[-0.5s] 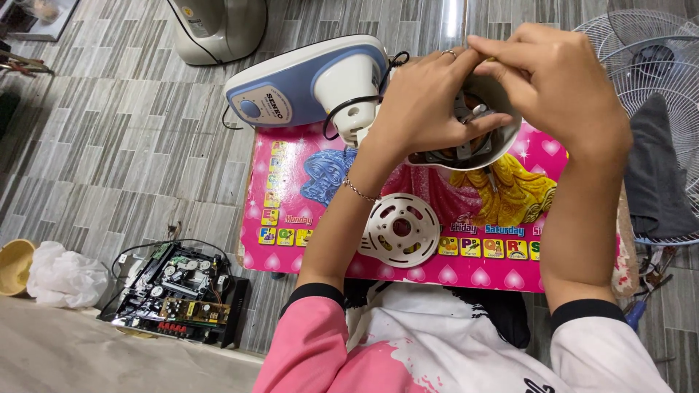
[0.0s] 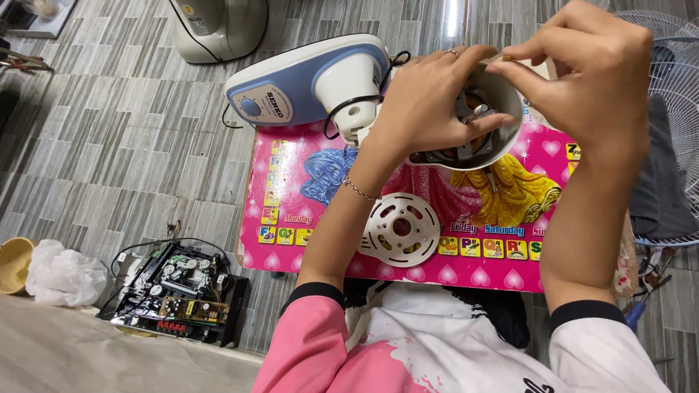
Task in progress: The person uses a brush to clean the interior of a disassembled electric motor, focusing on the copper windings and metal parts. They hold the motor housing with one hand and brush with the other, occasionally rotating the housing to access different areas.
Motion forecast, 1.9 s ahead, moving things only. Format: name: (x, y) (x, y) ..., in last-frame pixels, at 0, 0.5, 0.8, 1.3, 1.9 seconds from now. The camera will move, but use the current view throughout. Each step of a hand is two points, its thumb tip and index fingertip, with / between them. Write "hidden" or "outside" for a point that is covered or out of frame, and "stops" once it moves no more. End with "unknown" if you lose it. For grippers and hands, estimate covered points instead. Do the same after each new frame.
small brass-colored screw: (497, 58) (515, 53) (490, 62) hidden hidden
left hand: (509, 118)/(491, 54) (508, 119)/(491, 58) (511, 121)/(493, 47) (532, 152)/(526, 34) (615, 96)/(606, 97)
right hand: (496, 61)/(516, 52) (503, 58)/(522, 49) (488, 70)/(498, 59) (459, 79)/(457, 50) (438, 77)/(449, 74)

